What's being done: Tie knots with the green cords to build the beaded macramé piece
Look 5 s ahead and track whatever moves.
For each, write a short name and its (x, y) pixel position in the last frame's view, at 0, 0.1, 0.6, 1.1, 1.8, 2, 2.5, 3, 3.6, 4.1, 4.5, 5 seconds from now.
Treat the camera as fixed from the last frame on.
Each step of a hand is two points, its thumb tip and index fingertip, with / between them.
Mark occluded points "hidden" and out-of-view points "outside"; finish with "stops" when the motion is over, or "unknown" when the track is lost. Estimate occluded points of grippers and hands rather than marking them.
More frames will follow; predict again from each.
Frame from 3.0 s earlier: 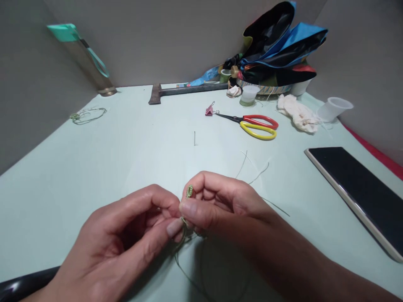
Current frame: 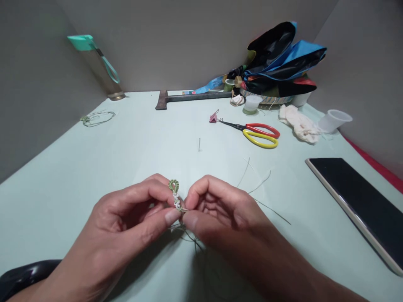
green cord macramé piece with white beads: (177, 202) (178, 205) (173, 202) (179, 202) (184, 205) (185, 206) (190, 221) hidden hidden hidden hidden hidden
left hand: (182, 205)/(175, 220) (185, 207)/(177, 221) (181, 200)/(174, 217) (185, 206)/(178, 226) (192, 210)/(181, 227) (198, 223)/(183, 234) (195, 225)/(184, 244) (192, 214)/(174, 213) unknown
right hand: (158, 234)/(191, 219) (151, 238)/(187, 210) (174, 221)/(185, 217) (176, 225)/(185, 221) (170, 227)/(191, 220) (164, 232)/(191, 213) (164, 250)/(192, 214) unknown

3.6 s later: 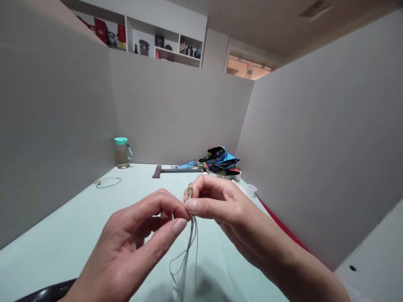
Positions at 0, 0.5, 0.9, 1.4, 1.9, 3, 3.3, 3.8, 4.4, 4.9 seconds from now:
green cord macramé piece with white beads: (191, 210) (190, 195) (189, 192) (190, 193) (189, 195) (189, 195) (185, 201) (172, 210) stops
left hand: (194, 215)/(189, 232) (192, 196)/(188, 210) (192, 195)/(182, 208) (189, 199)/(183, 209) (191, 198)/(187, 209) (193, 202)/(183, 214) (190, 210)/(179, 219) (174, 215)/(174, 222) (171, 215)/(171, 226) (175, 211)/(174, 224)
right hand: (174, 208)/(198, 209) (186, 190)/(194, 189) (184, 189)/(188, 182) (183, 185)/(191, 183) (180, 189)/(191, 184) (179, 189)/(188, 185) (174, 195)/(185, 192) (164, 220)/(175, 223) (169, 216)/(179, 221) (169, 218)/(179, 222)

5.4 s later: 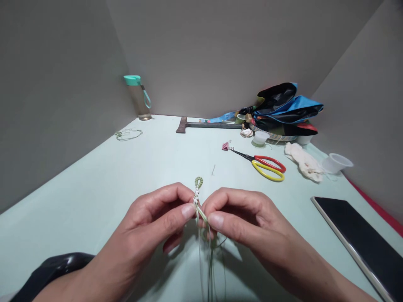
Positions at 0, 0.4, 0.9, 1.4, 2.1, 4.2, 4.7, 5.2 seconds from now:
green cord macramé piece with white beads: (196, 199) (198, 200) (201, 207) (201, 204) (202, 205) (317, 139) (227, 204) (210, 204)
left hand: (201, 202)/(200, 221) (200, 203)/(197, 223) (202, 211)/(199, 233) (203, 207)/(196, 229) (216, 212)/(206, 230) unknown
right hand: (191, 221)/(208, 232) (188, 227)/(213, 234) (200, 206)/(213, 229) (190, 232)/(210, 223) (191, 208)/(213, 228) (297, 132)/(318, 148) (202, 202)/(227, 210) (207, 204)/(207, 206)

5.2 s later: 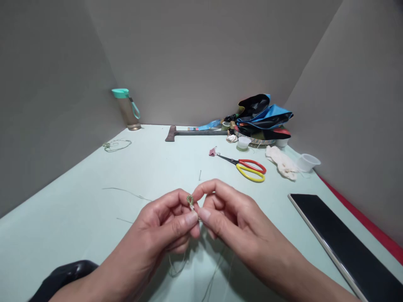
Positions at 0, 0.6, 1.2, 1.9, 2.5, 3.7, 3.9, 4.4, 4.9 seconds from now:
green cord macramé piece with white beads: (193, 209) (183, 207) (189, 206) (201, 214) (199, 215) (191, 206) (188, 208) (191, 205) (192, 205)
left hand: (212, 209)/(197, 223) (205, 198)/(182, 215) (205, 197)/(186, 218) (209, 214)/(196, 237) (205, 213)/(196, 230) (208, 205)/(193, 216) (207, 204)/(191, 219) (203, 202)/(194, 214) (199, 206)/(194, 212)
right hand: (190, 209)/(191, 211) (190, 222)/(188, 240) (189, 211)/(196, 222) (201, 196)/(207, 214) (197, 203)/(203, 217) (186, 214)/(194, 235) (185, 217)/(200, 243) (182, 207)/(193, 232) (193, 202)/(194, 217)

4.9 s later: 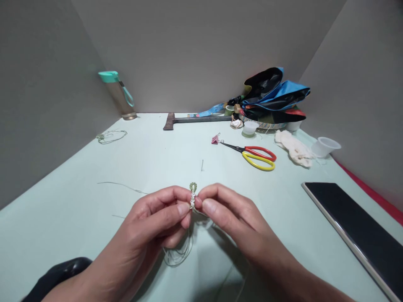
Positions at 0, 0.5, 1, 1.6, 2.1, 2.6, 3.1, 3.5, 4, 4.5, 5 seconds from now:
green cord macramé piece with white beads: (193, 201) (199, 211) (201, 207) (200, 213) (201, 217) (201, 210) (201, 209) (199, 211) (199, 211) (195, 204) (195, 205)
left hand: (201, 204)/(195, 210) (206, 204)/(198, 239) (205, 209)/(207, 233) (201, 213)/(204, 237) (203, 217)/(198, 257) (197, 207)/(208, 223) (187, 209)/(201, 232) (201, 213)/(199, 219) (202, 214)/(199, 220) (208, 205)/(206, 213) (208, 208)/(203, 213)
right hand: (194, 198)/(196, 214) (196, 202)/(199, 211) (202, 197)/(202, 201) (192, 207)/(204, 215) (196, 205)/(207, 217) (198, 200)/(206, 212) (197, 195)/(203, 209) (196, 196)/(200, 209) (195, 200)/(199, 213) (183, 219)/(192, 223) (177, 228)/(199, 230)

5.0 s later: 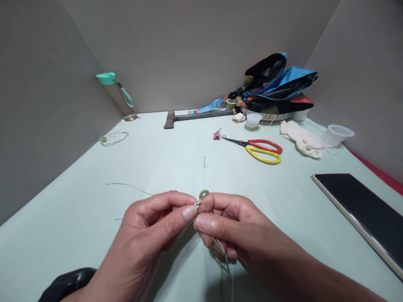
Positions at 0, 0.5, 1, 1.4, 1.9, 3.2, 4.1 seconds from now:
green cord macramé piece with white beads: (198, 204) (202, 206) (203, 208) (204, 210) (204, 210) (198, 203) (191, 204)
left hand: (211, 206)/(206, 211) (204, 203)/(196, 229) (197, 199)/(197, 220) (199, 201)/(199, 229) (206, 202)/(199, 218) (204, 197)/(198, 212) (210, 199)/(183, 208)
right hand: (180, 228)/(203, 228) (189, 222)/(198, 209) (187, 207)/(205, 208) (190, 208)/(205, 213) (191, 209)/(204, 211) (207, 212)/(204, 231) (205, 214)/(206, 235)

